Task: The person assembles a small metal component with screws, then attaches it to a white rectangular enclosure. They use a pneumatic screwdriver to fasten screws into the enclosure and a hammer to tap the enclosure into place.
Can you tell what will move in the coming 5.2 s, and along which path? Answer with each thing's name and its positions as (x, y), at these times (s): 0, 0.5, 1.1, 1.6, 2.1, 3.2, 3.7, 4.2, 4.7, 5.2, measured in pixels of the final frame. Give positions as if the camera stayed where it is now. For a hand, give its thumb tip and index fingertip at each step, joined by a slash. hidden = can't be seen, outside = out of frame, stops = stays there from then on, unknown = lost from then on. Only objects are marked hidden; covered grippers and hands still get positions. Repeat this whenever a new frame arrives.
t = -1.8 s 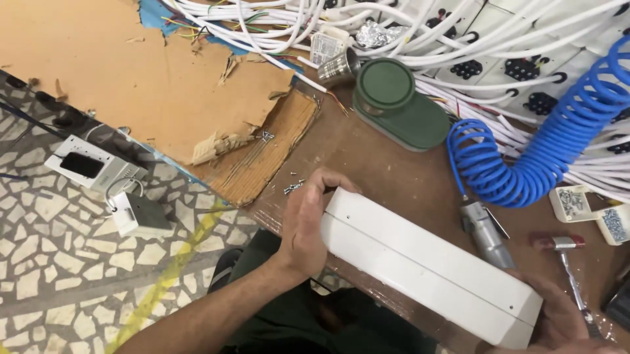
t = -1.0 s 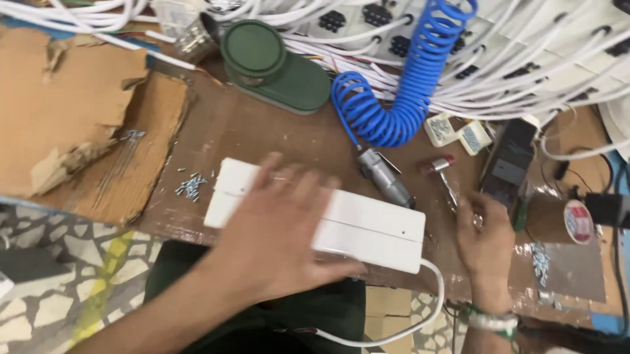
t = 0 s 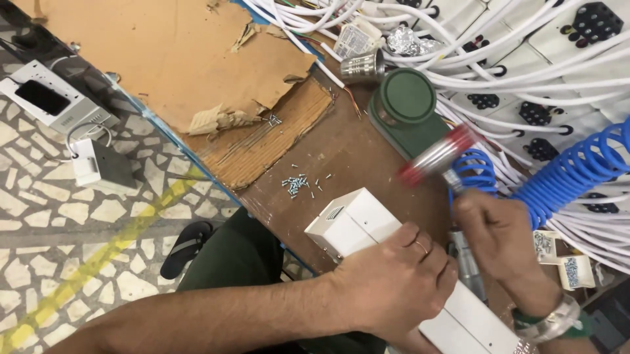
white rectangular enclosure: (418, 287) (418, 284) (435, 272) (440, 276) (437, 277) (396, 266) stops
small red-tipped hammer: (455, 184) (428, 198) (623, 311) (594, 325) (562, 330) (514, 283) (514, 283) (514, 283) hidden hidden
pneumatic screwdriver with blue coiled hose: (467, 264) (467, 264) (467, 264) (467, 264) (467, 264) hidden hidden outside (544, 343) (564, 340)
left hand: (431, 353)/(432, 263) (433, 353)/(429, 260) outside/(463, 270) outside/(469, 279) outside/(475, 278) (297, 156)/(294, 155) (301, 161)/(289, 156) (311, 255)/(324, 245) (340, 272)/(351, 265) (354, 282)/(360, 275)
right hand: (467, 194)/(467, 217) (438, 209)/(449, 223) (591, 309)/(583, 337) (558, 316)/(565, 343) (524, 334)/(546, 331) (476, 183)/(464, 176) (602, 166)/(555, 171) outside outside/(557, 299) outside/(577, 277)

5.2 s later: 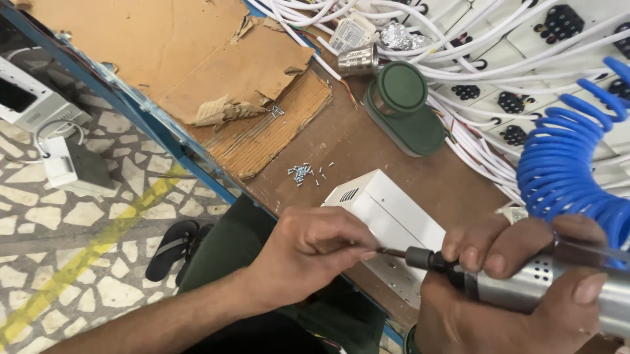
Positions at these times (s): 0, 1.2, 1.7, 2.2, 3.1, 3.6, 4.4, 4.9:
pneumatic screwdriver with blue coiled hose: (546, 285) (526, 181) (528, 182) (524, 168) (531, 166) (527, 168) (525, 164) (522, 169)
small silver screw: (375, 250) (383, 198) stops
left hand: (365, 254)/(370, 248) (396, 206)/(383, 194) stops
right hand: (593, 298)/(555, 235) (456, 164)/(467, 133) (442, 166)/(472, 140) (457, 153)/(479, 119) (463, 153)/(479, 141) (461, 154)/(476, 140) (460, 148)/(475, 130) (451, 156)/(470, 132)

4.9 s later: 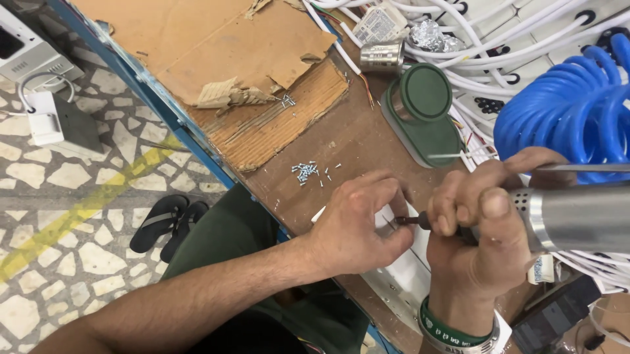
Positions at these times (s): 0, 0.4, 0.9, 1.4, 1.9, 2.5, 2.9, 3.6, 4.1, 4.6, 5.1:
white rectangular enclosure: (408, 273) (409, 274) (409, 274) (409, 273) (409, 273) (410, 279) (418, 300) (447, 321) (453, 318) (439, 307) (431, 299)
pneumatic screwdriver with blue coiled hose: (558, 218) (556, 216) (557, 216) (555, 219) (554, 223) (564, 224) (601, 264) outside outside outside outside
small silver screw: (394, 221) (394, 221) hidden hidden hidden hidden hidden hidden (394, 237) stops
left hand: (408, 231)/(394, 218) (407, 229)/(394, 216) (407, 227)/(401, 213) (405, 226)/(405, 205) (405, 226)/(404, 205) (409, 226)/(407, 205) (412, 234)/(408, 216) (408, 239)/(413, 229) (386, 220)/(407, 199) (380, 216)/(407, 202) (395, 229)/(400, 205)
right hand: (489, 199)/(513, 171) (486, 197)/(507, 175) (487, 199)/(509, 187) (483, 196)/(507, 192) (481, 205)/(504, 193) (485, 203)/(517, 187) (568, 222)/(598, 201) outside/(439, 346) outside/(471, 344) outside/(449, 335) (433, 350)/(425, 341)

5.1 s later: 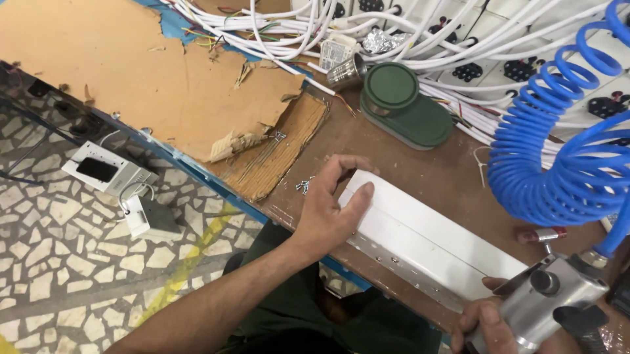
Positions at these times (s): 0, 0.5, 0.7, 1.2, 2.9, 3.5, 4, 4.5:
pneumatic screwdriver with blue coiled hose: (539, 307) (544, 312) (547, 313) (561, 305) hidden outside outside outside
small silver screw: hidden hidden hidden hidden hidden (388, 320) (434, 334) (440, 342)
left hand: (368, 189)/(367, 169) (354, 182)/(369, 173) (355, 183)/(369, 172) (333, 165)/(342, 158) (348, 264)/(351, 260) (378, 316)/(382, 313) (419, 331)/(432, 328) (428, 343)/(434, 337)
right hand: (483, 307)/(479, 305) (483, 315)/(479, 325) (487, 314)/(484, 313) (502, 311)/(494, 320) unknown

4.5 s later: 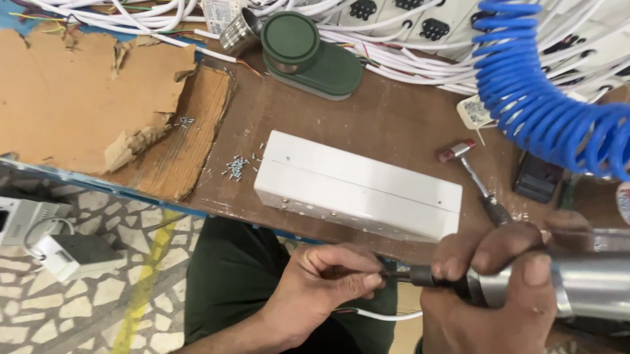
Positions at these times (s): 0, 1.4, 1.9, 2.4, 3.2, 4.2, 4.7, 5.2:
white rectangular enclosure: (358, 188) (328, 185) (327, 183) (329, 183) (305, 165) (305, 165) (331, 185) (327, 185)
pneumatic screwdriver with blue coiled hose: (561, 288) (562, 168) (549, 168) (561, 159) (585, 130) (596, 111) (569, 137) (579, 138)
left hand: (372, 280)/(376, 273) (419, 214)/(420, 149) (417, 206)/(420, 145) (409, 211)/(420, 144) (531, 172)/(504, 114) (587, 152)/(536, 103) (408, 241)/(404, 186) (403, 243)/(411, 188)
right hand: (530, 264)/(505, 256) (474, 153)/(516, 119) (463, 161)/(506, 117) (478, 149)/(504, 121) (476, 157)/(528, 110) (467, 143)/(493, 115) (452, 142)/(494, 104) (465, 147)/(507, 94)

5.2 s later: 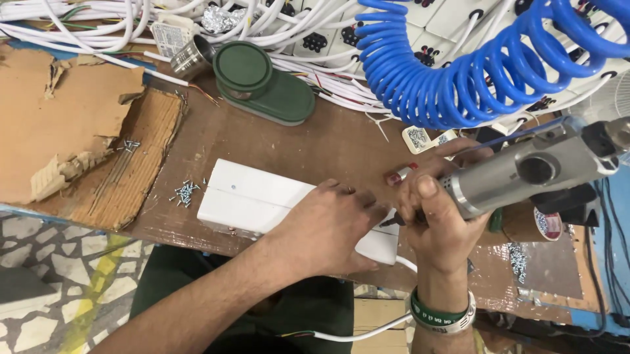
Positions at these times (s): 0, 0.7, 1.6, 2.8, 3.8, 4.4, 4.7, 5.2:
white rectangular enclosure: (297, 212) (296, 214) (295, 214) (296, 214) (297, 214) (307, 214) (307, 212) (332, 238)
pneumatic screwdriver with blue coiled hose: (512, 177) (506, 177) (507, 182) (508, 188) (507, 191) (506, 175) (544, 194) (435, 204)
left hand: (368, 267)/(375, 214) (365, 266)/(376, 214) (367, 267)/(374, 215) (369, 267)/(377, 214) (372, 266)/(376, 214) (374, 263)/(368, 201) (297, 244)/(286, 169) (288, 218)/(279, 191)
right hand: (422, 181)/(455, 135) (418, 183)/(441, 157) (418, 187)/(445, 154) (418, 187)/(441, 160) (419, 190)/(449, 152) (442, 175)/(464, 152) (508, 175)/(522, 159) (421, 215)/(449, 205)

